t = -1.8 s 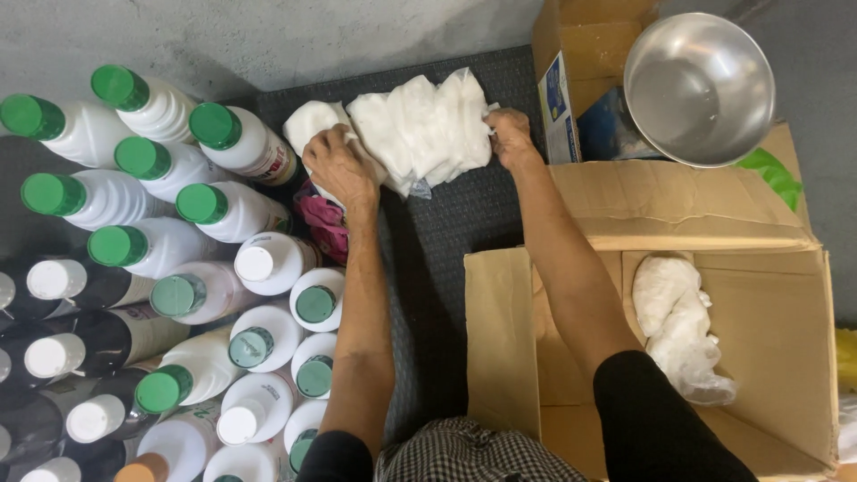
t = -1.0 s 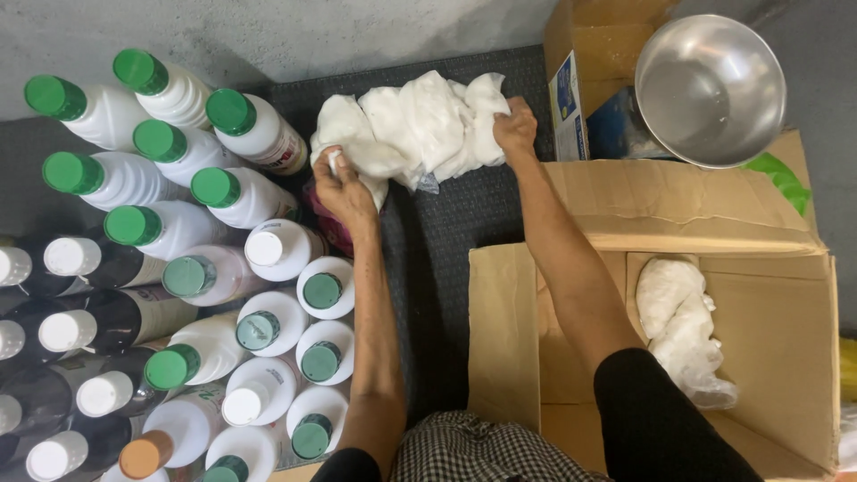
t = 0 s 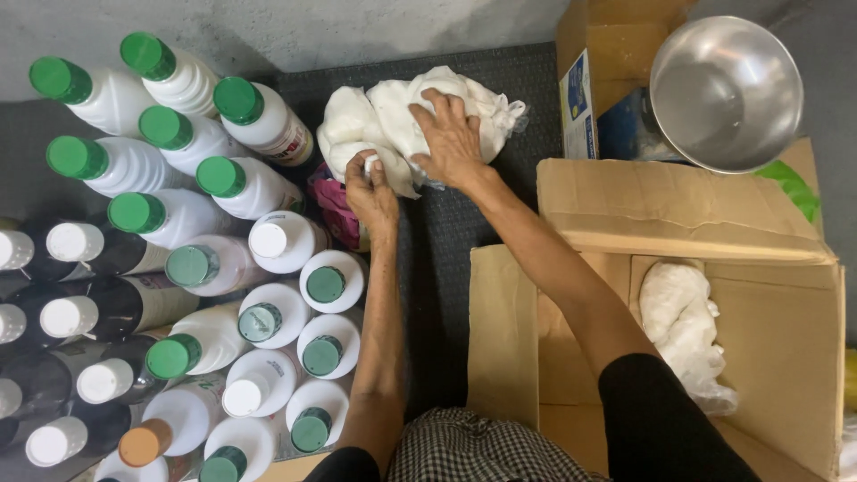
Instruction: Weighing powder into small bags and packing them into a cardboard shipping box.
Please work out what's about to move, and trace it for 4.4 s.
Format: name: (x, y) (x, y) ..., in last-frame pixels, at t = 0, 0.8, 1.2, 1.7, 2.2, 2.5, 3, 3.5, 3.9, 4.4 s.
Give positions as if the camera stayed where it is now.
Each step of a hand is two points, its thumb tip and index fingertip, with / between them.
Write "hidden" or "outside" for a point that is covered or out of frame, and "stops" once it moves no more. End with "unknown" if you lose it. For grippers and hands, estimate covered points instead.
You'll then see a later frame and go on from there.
small plastic bag of white powder: (387, 171) (401, 189) (474, 232) (692, 383) (609, 370) (605, 360) (626, 394) (669, 323) (651, 277) (628, 261)
small plastic bag of white powder: (479, 115) (494, 114) (573, 136) (753, 359) (652, 378) (646, 359) stops
left hand: (376, 162)/(370, 153) (378, 173)/(373, 165) (443, 204)/(436, 198) (645, 343)/(646, 336) (606, 336)/(615, 332) (596, 331)/(603, 324) (632, 363)/(633, 341) (608, 324)/(620, 315) (623, 317)/(631, 312) (590, 299)/(609, 295)
right hand: (415, 162)/(411, 109) (508, 94)/(510, 85) (636, 110)/(646, 98) (823, 353)/(823, 338) (694, 386)/(690, 386) (698, 373)/(697, 371) (617, 357)/(617, 339) (685, 286)/(682, 284) (622, 290)/(623, 269) (620, 248)/(614, 236)

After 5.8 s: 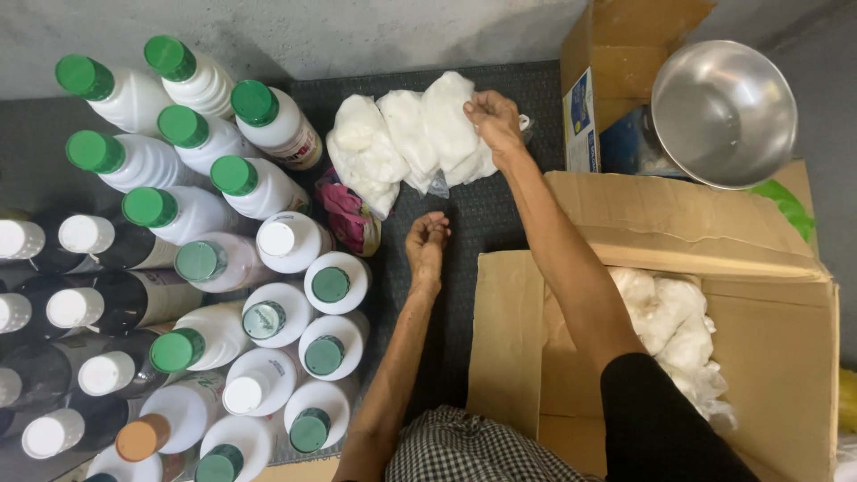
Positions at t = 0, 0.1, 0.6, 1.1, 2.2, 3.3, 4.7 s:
small plastic bag of white powder: (451, 118) (456, 111) (542, 226) (682, 369) (672, 352) (654, 362) hidden
left hand: (440, 225)/(442, 214) (434, 220)/(437, 214) (501, 258)/(511, 227) (672, 359)/(654, 326) (630, 365)/(642, 347) (639, 396)/(672, 387) (548, 288)/(537, 236)
right hand: (466, 109)/(469, 107) (463, 103)/(464, 100) (599, 202)/(599, 194) (716, 373)/(729, 341) (709, 369)/(724, 353) (675, 395)/(665, 378) (478, 128)/(500, 113)

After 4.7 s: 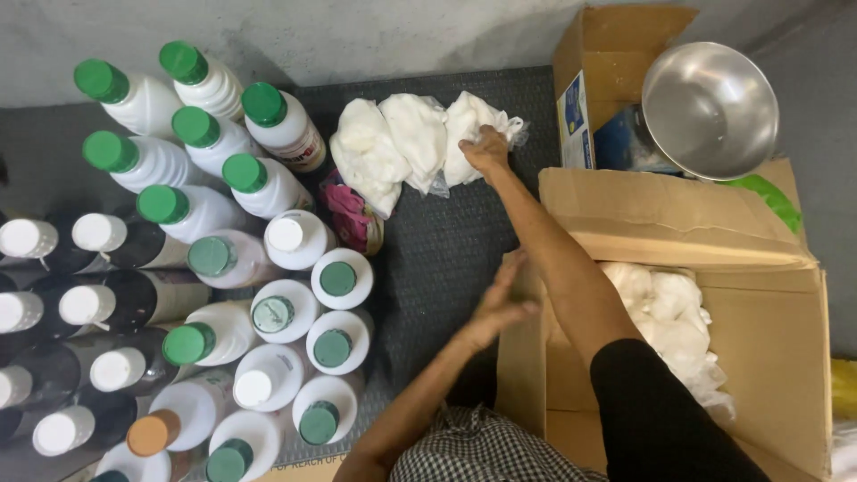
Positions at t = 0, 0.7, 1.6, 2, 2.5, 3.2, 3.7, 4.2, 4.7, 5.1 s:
small plastic bag of white powder: (471, 134) (470, 139) (618, 321) (627, 388) (619, 385) (578, 390) stops
small plastic bag of white powder: (415, 134) (415, 134) (415, 134) (415, 134) (415, 134) (415, 134) (403, 141) (405, 151) (446, 204) (582, 304)
left hand: (532, 304)/(520, 252) (450, 255)/(453, 245) (630, 348)/(607, 295) (646, 399)/(627, 360) (602, 400)/(603, 388) (426, 241)/(417, 222) (410, 193)/(393, 178) (407, 195)/(401, 184) (435, 222)/(451, 207) (591, 338)/(589, 317)
right hand: (462, 144)/(484, 129) (470, 133)/(469, 129) (723, 357)/(722, 343) (687, 408)/(693, 398) (660, 401)/(660, 385) (459, 172)/(457, 167) (424, 126)/(433, 128) (414, 139)/(419, 135) (473, 208)/(477, 194) (655, 355)/(664, 336)

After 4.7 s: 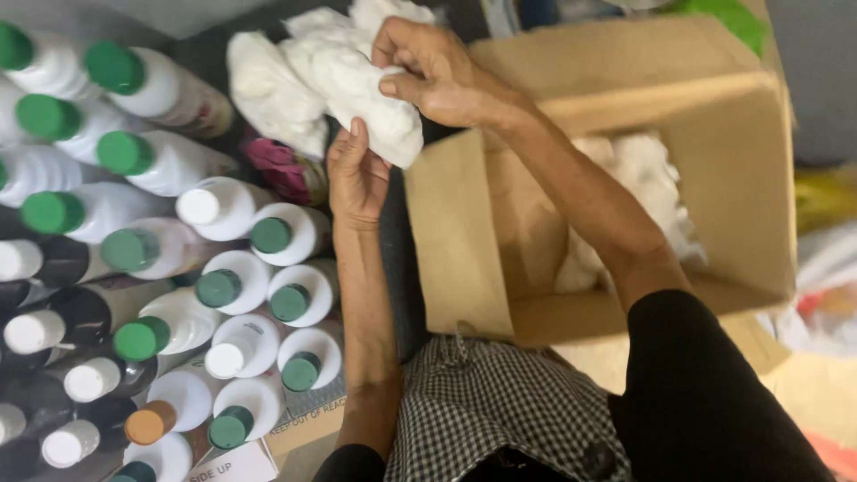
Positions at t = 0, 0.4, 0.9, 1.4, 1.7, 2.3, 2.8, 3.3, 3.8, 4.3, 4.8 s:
small plastic bag of white powder: (372, 104) (552, 175) (557, 202) (543, 148) (546, 161) (524, 171) stops
small plastic bag of white powder: (276, 94) (276, 94) (276, 94) (276, 94) (276, 94) (276, 94) (235, 120) (200, 128) (213, 159) (245, 161) (271, 135)
left hand: (354, 122)/(371, 101) (561, 202)/(557, 182) (565, 215)/(559, 201) (561, 175)/(554, 154) (548, 171)/(551, 144) (338, 175)/(322, 159) (289, 186)/(276, 172) (210, 151)/(197, 147) (235, 165)/(213, 179) (266, 169)/(233, 154) (289, 146)/(278, 128)
right hand: (387, 89)/(385, 69) (629, 196)/(635, 171) (613, 207)/(618, 190) (592, 195)/(579, 166) (570, 180)/(565, 159) (314, 130)/(296, 112) (244, 105)/(245, 87) (227, 139)/(206, 128) (226, 152)/(207, 134) (224, 144)/(231, 130) (249, 128)/(242, 108)

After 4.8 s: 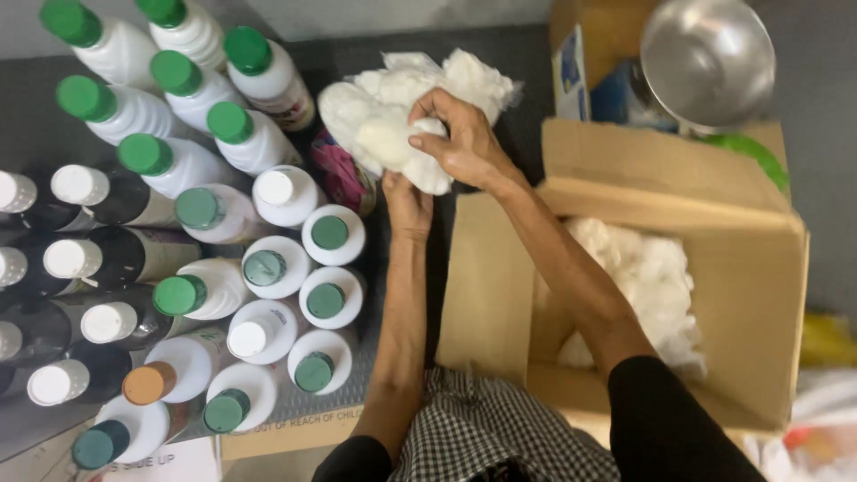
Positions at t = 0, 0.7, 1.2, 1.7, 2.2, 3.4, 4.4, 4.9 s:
small plastic bag of white powder: (404, 150) (621, 244) (594, 237) (592, 225) (605, 226) stops
small plastic bag of white powder: (408, 83) (408, 83) (408, 83) (408, 83) (408, 83) (429, 72) (494, 135) (587, 266)
left hand: (411, 163)/(404, 144) (628, 246)/(618, 218) (596, 278)/(572, 236) (563, 282)/(557, 278) (618, 275)/(620, 248) (449, 153)/(448, 135) (492, 146)/(482, 112) (590, 274)/(583, 245)
right hand: (414, 141)/(417, 122) (664, 255)/(675, 237) (625, 286)/(619, 266) (619, 282)/(609, 258) (623, 263)/(627, 234) (436, 39)/(449, 22) (544, 117)/(555, 95) (642, 281)/(653, 269)

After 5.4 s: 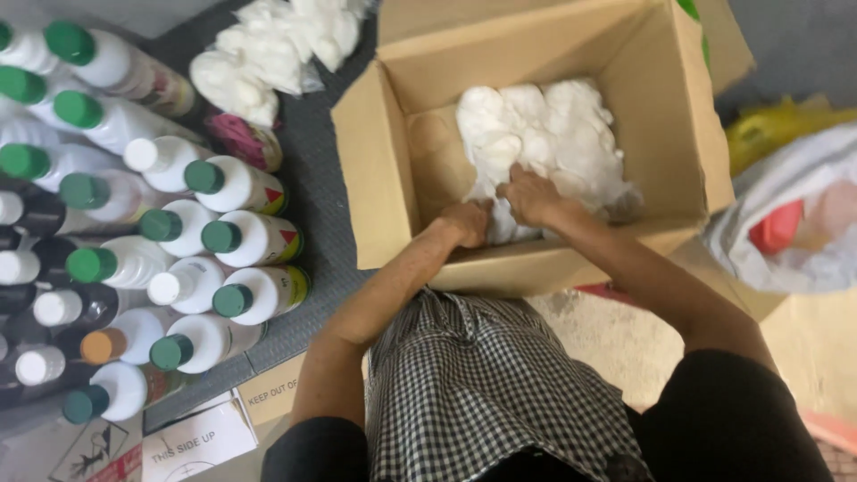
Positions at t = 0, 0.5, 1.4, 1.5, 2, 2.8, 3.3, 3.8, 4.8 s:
small plastic bag of white powder: (331, 27) (331, 27) (331, 16) (337, 18) (315, 3) (387, 110) (460, 170) (435, 146) (396, 149)
left hand: (485, 238)/(488, 204) (458, 173)/(463, 158) (336, 104)/(322, 71) (331, 98)/(320, 73) (322, 116)/(319, 104) (364, 117)/(356, 91) (462, 146)/(460, 134) (451, 167)/(445, 150) (369, 140)/(335, 99)
right hand: (514, 212)/(500, 197) (477, 174)/(479, 171) outside (340, 3)/outside outside (403, 74)/(407, 65) (477, 145)/(481, 136) (464, 175)/(455, 154) (305, 5)/outside

